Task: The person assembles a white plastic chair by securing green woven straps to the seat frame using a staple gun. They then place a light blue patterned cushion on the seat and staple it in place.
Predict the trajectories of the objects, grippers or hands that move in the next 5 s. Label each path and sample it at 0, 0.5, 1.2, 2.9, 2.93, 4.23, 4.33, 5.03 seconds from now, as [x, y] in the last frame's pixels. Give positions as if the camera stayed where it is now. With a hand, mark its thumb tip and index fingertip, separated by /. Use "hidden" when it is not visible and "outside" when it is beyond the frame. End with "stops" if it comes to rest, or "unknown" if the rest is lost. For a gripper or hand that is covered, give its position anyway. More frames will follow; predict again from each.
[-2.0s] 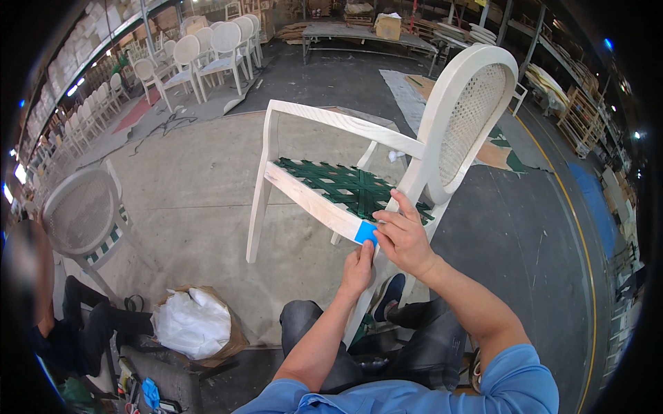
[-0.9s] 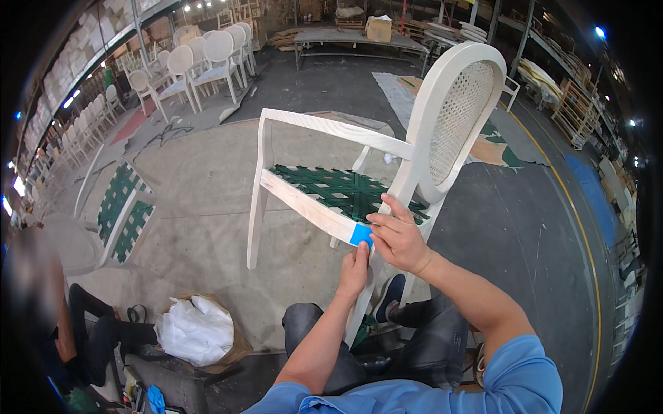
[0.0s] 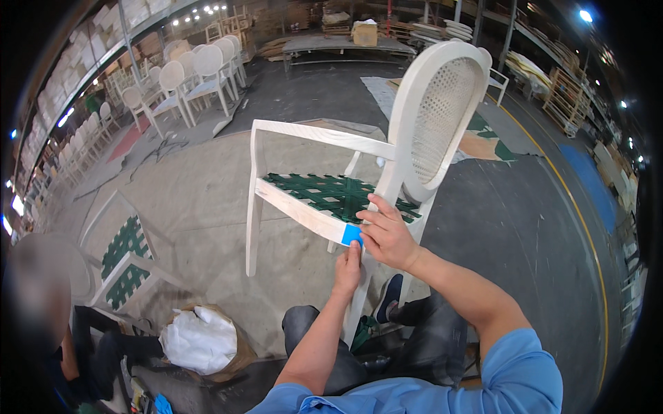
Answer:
white cane-back armchair with green webbing: [357, 193] [359, 195] [350, 194] [332, 190] stops
small blue square patch: [352, 235] [330, 232] [351, 235] [377, 230] [377, 230] [384, 226] stops
gray pneumatic staple gun: hidden [529, 342] [549, 336] [363, 247] [363, 247] [365, 260] stops
left hand: [353, 239]/[364, 253] [334, 238]/[352, 244] [347, 240]/[359, 257] [372, 239]/[384, 241] stops
right hand: [366, 236]/[364, 230] [510, 303]/[517, 298] [546, 333]/[550, 326] [377, 257]/[362, 223] [377, 257]/[362, 223] [381, 272]/[362, 236] stops

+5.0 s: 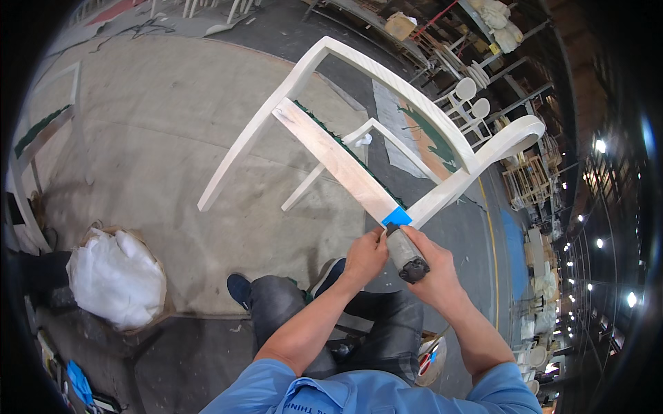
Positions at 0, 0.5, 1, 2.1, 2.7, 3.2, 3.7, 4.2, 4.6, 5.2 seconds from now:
white cane-back armchair with green webbing: [365, 155] [366, 156] [366, 155] [379, 174] [385, 173] [384, 175] [362, 167] [395, 184] [427, 208] [421, 203]
small blue square patch: [397, 218] [396, 220] [395, 219] [355, 209] [336, 191] [340, 198] [322, 210] [307, 213] hidden hidden
gray pneumatic staple gun: [406, 256] [423, 245] [423, 242] [499, 344] [455, 365] [445, 366] [448, 365] [451, 363] stops
left hand: [386, 231]/[387, 233] [394, 229]/[389, 234] [394, 229]/[388, 233] [372, 239]/[356, 221] [352, 222]/[342, 216] [359, 231]/[346, 220] [348, 246]/[336, 231] [334, 237]/[315, 223] [337, 207]/[320, 202] [337, 179]/[321, 178]
right hand: [407, 269]/[406, 225] [416, 256]/[420, 217] [417, 255]/[419, 215] [483, 337]/[485, 337] [443, 360]/[439, 360] [433, 365]/[436, 373] [496, 189]/[477, 185] [510, 160]/[495, 144] [542, 160]/[527, 152] [539, 163]/[522, 158]

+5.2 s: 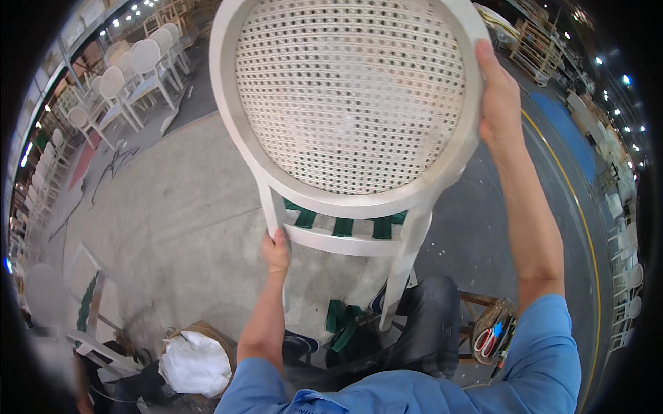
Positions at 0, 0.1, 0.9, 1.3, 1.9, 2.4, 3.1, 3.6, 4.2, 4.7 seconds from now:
white cane-back armchair with green webbing: [345, 212] [340, 208] [340, 226] [321, 216] [328, 204] [321, 199] [318, 198] [316, 204] [305, 203] [295, 211]
small blue square patch: [497, 329] [497, 329] [497, 329] [497, 329] [497, 329] [493, 324] [485, 290] [395, 277] [314, 264] [312, 275]
left hand: [275, 222]/[272, 223] [262, 215]/[255, 216] [316, 294]/[297, 282] [302, 296]/[287, 287] [286, 284]/[270, 274] [276, 284]/[264, 276] [281, 285]/[262, 271] [297, 276]/[272, 260] [307, 274]/[284, 255] [301, 271]/[283, 255]
right hand: [476, 37]/[456, 47] [446, 28]/[435, 38] [288, 15]/outside [240, 13]/outside [500, 256]/[499, 253] [484, 331]/[493, 325] [485, 293]/[486, 283] [401, 271]/[397, 265] [320, 254]/[318, 245] [329, 270]/[326, 271]

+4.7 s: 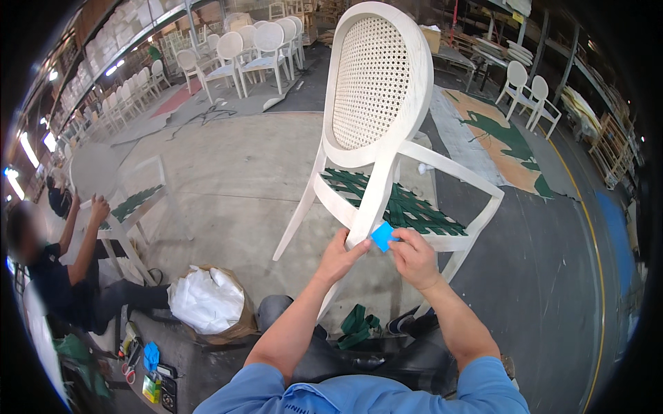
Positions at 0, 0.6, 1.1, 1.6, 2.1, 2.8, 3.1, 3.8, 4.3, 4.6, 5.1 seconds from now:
white cane-back armchair with green webbing: [383, 197] [387, 194] [385, 195] [383, 195] [384, 196] [385, 196] [386, 195] [387, 197] [413, 213] [403, 207] [392, 205]
small blue square patch: [384, 237] [384, 239] [381, 235] [379, 235] [382, 234] [381, 235] [382, 234] [375, 236] [365, 234] [360, 231] [383, 240]
gray pneumatic staple gun: [508, 386] [508, 386] [508, 386] [508, 386] [508, 386] [508, 386] [508, 386] [508, 386] [509, 396] [500, 396] [543, 377]
left hand: [370, 241]/[357, 230] [374, 241]/[355, 231] [376, 242]/[355, 231] [376, 241]/[365, 237] [375, 241]/[368, 238] [374, 241]/[367, 237] [374, 242]/[366, 237] [367, 238]/[360, 236] [353, 226]/[349, 228] [353, 233]/[347, 238] [375, 242]/[366, 240]
right hand: [393, 247]/[392, 244] [395, 246]/[382, 228] [383, 249]/[391, 226] [382, 246]/[386, 226] [382, 246]/[389, 225] [382, 249]/[388, 229] [381, 250]/[389, 230] [413, 251]/[424, 229] [503, 392]/[504, 398] [493, 396]/[498, 403] [546, 373]/[550, 371]

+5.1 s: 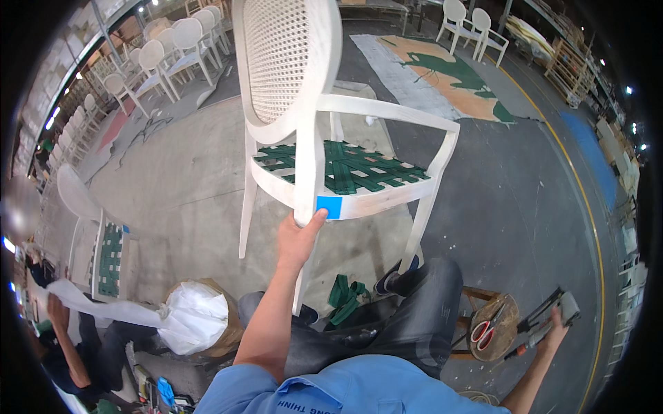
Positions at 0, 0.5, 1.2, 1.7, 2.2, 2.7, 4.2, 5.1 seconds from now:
white cane-back armchair with green webbing: [334, 166] [325, 161] [318, 161] [320, 162] [321, 161] [318, 161] [316, 161] [333, 160]
small blue square patch: [329, 208] [338, 202] [342, 201] [343, 202] [344, 200] [344, 200] [344, 200] [330, 204]
gray pneumatic staple gun: [552, 315] [374, 238] [328, 231] [342, 243] [342, 248] [338, 248] [330, 237] [502, 244]
right hand: [554, 308]/[558, 305] [396, 240]/[384, 198] [376, 233]/[346, 197] [380, 245]/[351, 209] [376, 252]/[348, 215] [375, 249]/[346, 215] [377, 238]/[346, 201] [489, 240]/[494, 226]

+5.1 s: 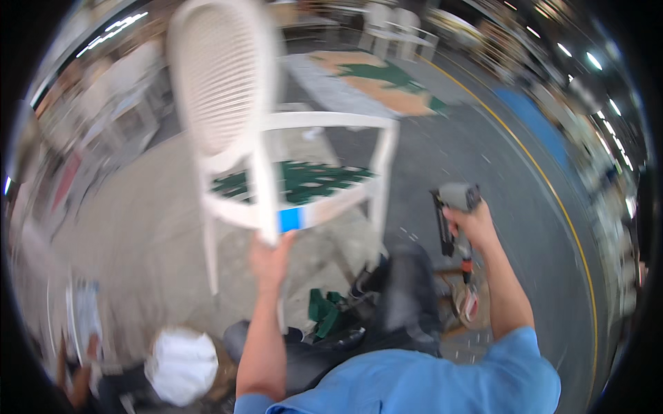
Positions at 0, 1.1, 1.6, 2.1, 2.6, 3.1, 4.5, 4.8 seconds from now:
white cane-back armchair with green webbing: [285, 178] [297, 181] [286, 184] [286, 187] [288, 181] [240, 199] [288, 221] [276, 234]
small blue square patch: [290, 219] [288, 226] [293, 229] [291, 236] [229, 212] hidden hidden hidden
gray pneumatic staple gun: [457, 210] [496, 297] [498, 295] [486, 300] [486, 300] [486, 300] hidden hidden
left hand: [294, 235]/[272, 226] [289, 263]/[260, 252] [292, 276]/[265, 265] [284, 281]/[259, 270] [222, 254]/[195, 232] [211, 236]/[194, 225] [224, 248]/[218, 249] [224, 297]/[219, 293]
right hand: [445, 213]/[447, 200] [496, 282]/[490, 288] [495, 290]/[501, 294] [425, 168]/[430, 139] [338, 167]/[336, 148] [299, 184]/[301, 159] [395, 187]/[391, 168] [395, 185]/[381, 159]

